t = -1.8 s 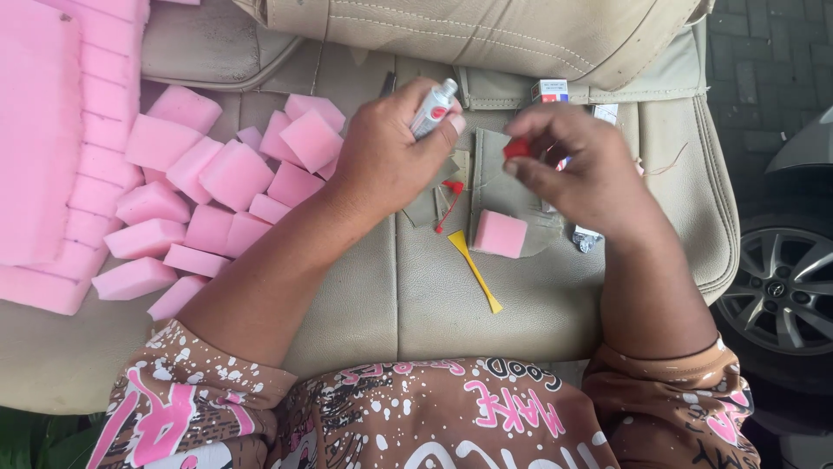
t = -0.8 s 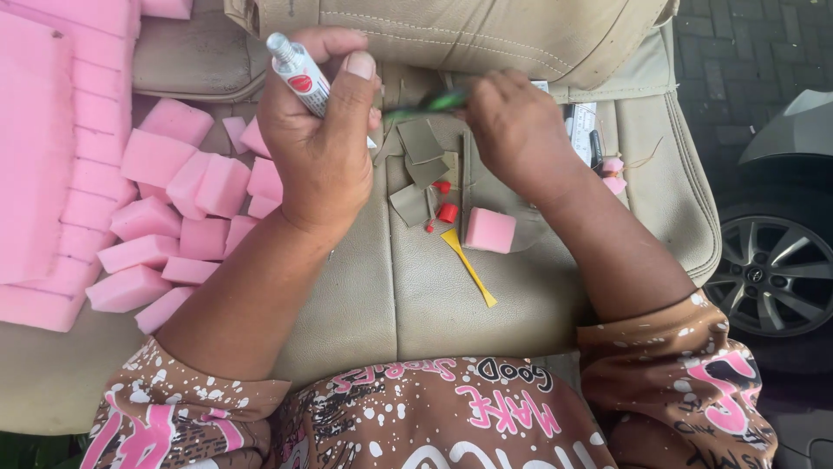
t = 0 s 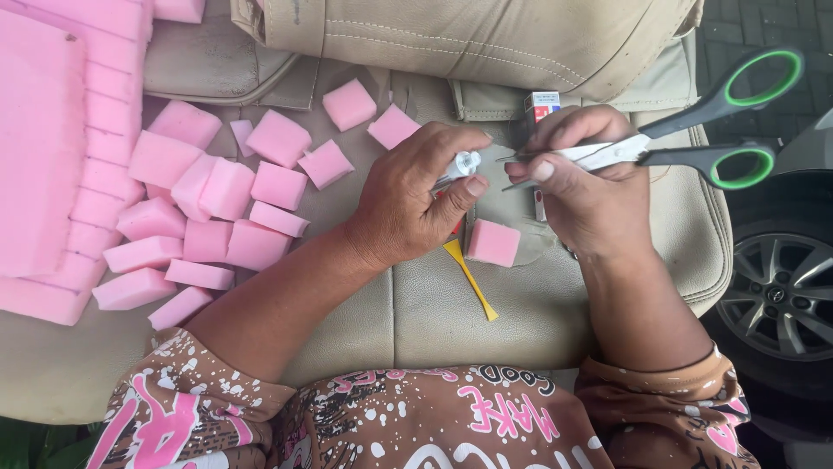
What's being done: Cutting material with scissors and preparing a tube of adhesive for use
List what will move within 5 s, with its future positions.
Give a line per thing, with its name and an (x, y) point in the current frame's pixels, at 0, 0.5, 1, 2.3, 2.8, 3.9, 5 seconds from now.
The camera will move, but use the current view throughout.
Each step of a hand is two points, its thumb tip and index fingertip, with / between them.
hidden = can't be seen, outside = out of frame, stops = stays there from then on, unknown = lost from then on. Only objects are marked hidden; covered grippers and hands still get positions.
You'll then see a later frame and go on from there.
white adhesive tube: (457, 168) (471, 200) (477, 208) (481, 206) (466, 196) (463, 194) (470, 167)
black and green scissors: (638, 147) (644, 206) (642, 216) (621, 243) (614, 186) (600, 175) (627, 157)
left hand: (480, 177)/(488, 133) (486, 210)/(496, 180) (485, 216)/(493, 194) (485, 208)/(480, 204) (469, 198)/(471, 198) (467, 200)/(466, 193) (476, 175)/(471, 153)
right hand: (533, 157)/(562, 139) (514, 199)/(550, 194) (505, 211)/(542, 206) (492, 218)/(520, 227) (492, 194)/(518, 192) (489, 192)/(517, 183) (525, 151)/(555, 152)

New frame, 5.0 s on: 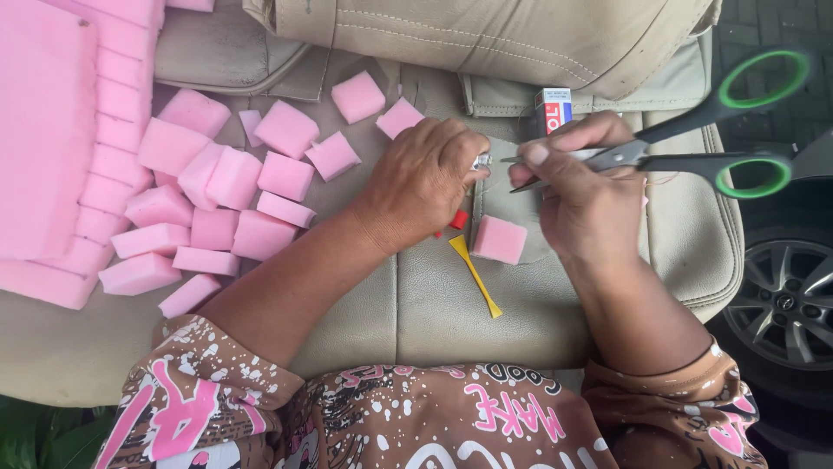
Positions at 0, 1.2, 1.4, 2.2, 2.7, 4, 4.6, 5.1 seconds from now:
white adhesive tube: (479, 162) (409, 107) (418, 110) (480, 169) (477, 164) (479, 171) (474, 162) (474, 161)
black and green scissors: (640, 152) (421, 115) stops
red nozzle with tethered cap: hidden (438, 230) (465, 188) (515, 148) (494, 152) stops
left hand: (484, 169)/(480, 147) (425, 116)/(425, 78) (430, 120)/(435, 84) (475, 177)/(496, 161) (473, 171)/(482, 153) (478, 175)/(485, 179) (466, 171)/(469, 156) (465, 167)/(477, 157)
right hand: (535, 146)/(566, 148) (447, 192)/(452, 180) (464, 199)/(447, 186) (528, 149)/(526, 143) (499, 152)/(498, 150) (491, 162)/(499, 158) (482, 156)/(484, 144) (493, 155)/(489, 138)

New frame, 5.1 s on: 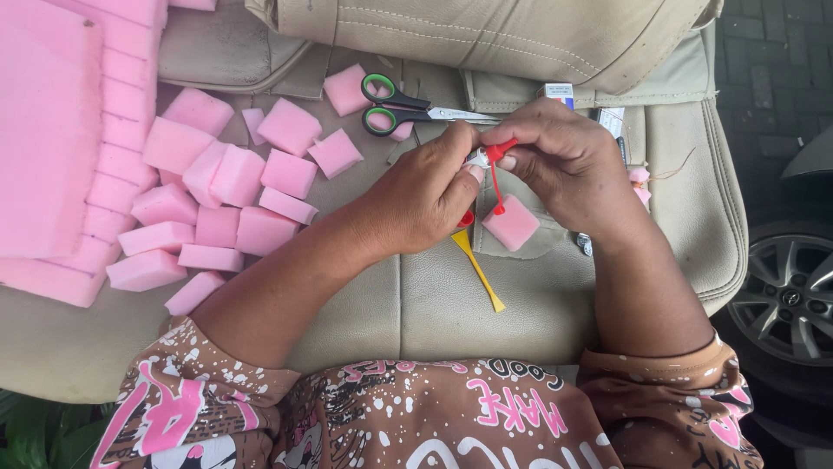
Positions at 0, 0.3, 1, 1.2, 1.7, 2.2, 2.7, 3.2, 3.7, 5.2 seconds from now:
white adhesive tube: (476, 159) (477, 157) (472, 153) (477, 155) (469, 152) (442, 111) (423, 95) (447, 157) (398, 113) hidden
black and green scissors: (424, 112) (424, 112) (424, 112) (424, 112) (424, 112) (424, 112) (453, 125) (471, 163) (427, 126) (458, 130)
red nozzle with tethered cap: (498, 150) (500, 148) (489, 146) (492, 148) (490, 142) (455, 100) (431, 81) (459, 139) (396, 81) (415, 89)
left hand: (468, 165)/(479, 155) (471, 169)/(475, 147) (465, 160)/(470, 140) (466, 167)/(472, 149) (458, 158)/(463, 145) (453, 114)/(465, 89) (431, 90)/(437, 95) (488, 172)/(475, 131) (438, 102)/(433, 82) (407, 100)/(411, 110)
right hand: (495, 152)/(491, 136) (486, 161)/(501, 149) (499, 139)/(488, 124) (491, 149)/(492, 138) (490, 151)/(489, 121) (507, 120)/(508, 111) (460, 136)/(467, 126) (483, 130)/(475, 132) (452, 203)/(435, 186) (495, 204)/(521, 185)

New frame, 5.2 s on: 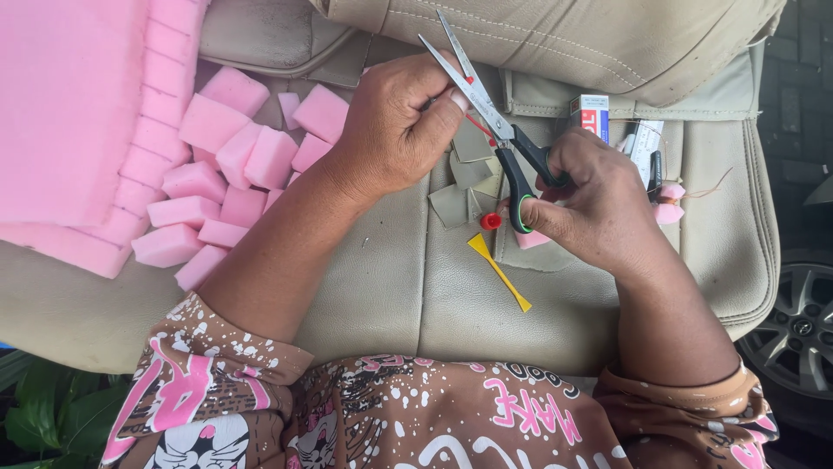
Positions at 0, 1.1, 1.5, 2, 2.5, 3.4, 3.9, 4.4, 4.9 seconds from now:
white adhesive tube: hidden (497, 166) (496, 175) (498, 183) (506, 184) (513, 148) (514, 147) (514, 145) (588, 146)
black and green scissors: (501, 128) (520, 191) (526, 193) (510, 177) (459, 136) stops
red nozzle with tethered cap: (469, 82) (536, 124) (533, 112) (549, 123) (551, 142) (527, 140) (529, 136) (490, 99) (494, 130)
left hand: (458, 93)/(460, 103) (511, 131)/(549, 117) (515, 139)/(532, 143) (521, 144)/(550, 159) (529, 161)/(523, 185) (500, 167)/(502, 142) (497, 166)/(497, 148) (519, 138)/(502, 116) (530, 157)/(532, 120)
right hand: (529, 206)/(560, 190) (518, 183)/(523, 183) (531, 178)/(524, 192) (520, 201)/(506, 220) (553, 148)/(545, 134) (530, 138)/(538, 112) (532, 140)/(537, 103) (547, 184)/(547, 122) (669, 158)/(657, 97)

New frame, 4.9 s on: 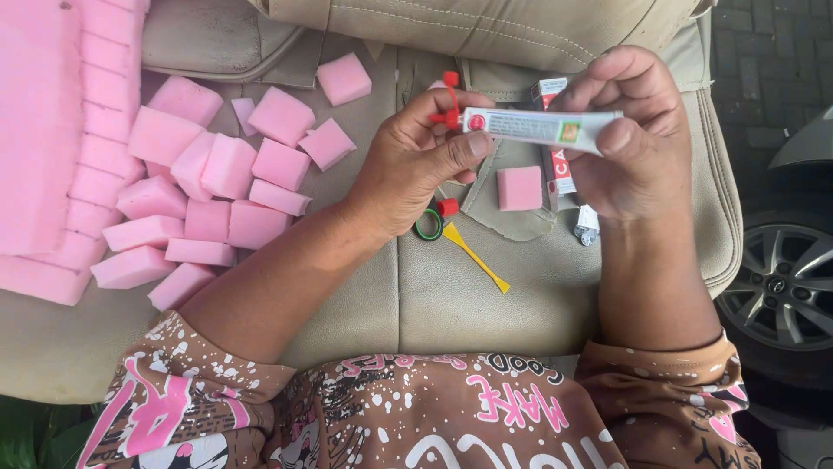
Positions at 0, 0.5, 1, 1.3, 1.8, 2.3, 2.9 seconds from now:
white adhesive tube: (539, 128) (573, 98) (627, 85) (574, 102) (425, 68) (485, 77) (557, 112)
red nozzle with tethered cap: (446, 119) (491, 102) (543, 103) (500, 93) (387, 9) (406, 55) (485, 99)
pink foam block: (519, 188) (519, 188) (498, 171) (454, 166) (366, 84) (411, 133) (436, 158)
left hand: (486, 143)/(485, 107) (516, 171)/(501, 97) (487, 190)/(510, 131) (500, 152)/(460, 159) (405, 32)/(396, 15) (419, 65)/(415, 50) (450, 88)/(467, 95)
right hand: (613, 132)/(598, 73) (558, 95)/(554, 78) (619, 91)/(603, 74) (563, 103)/(567, 86) (448, 196)/(423, 200) (571, 96)/(532, 76) (562, 115)/(557, 90)

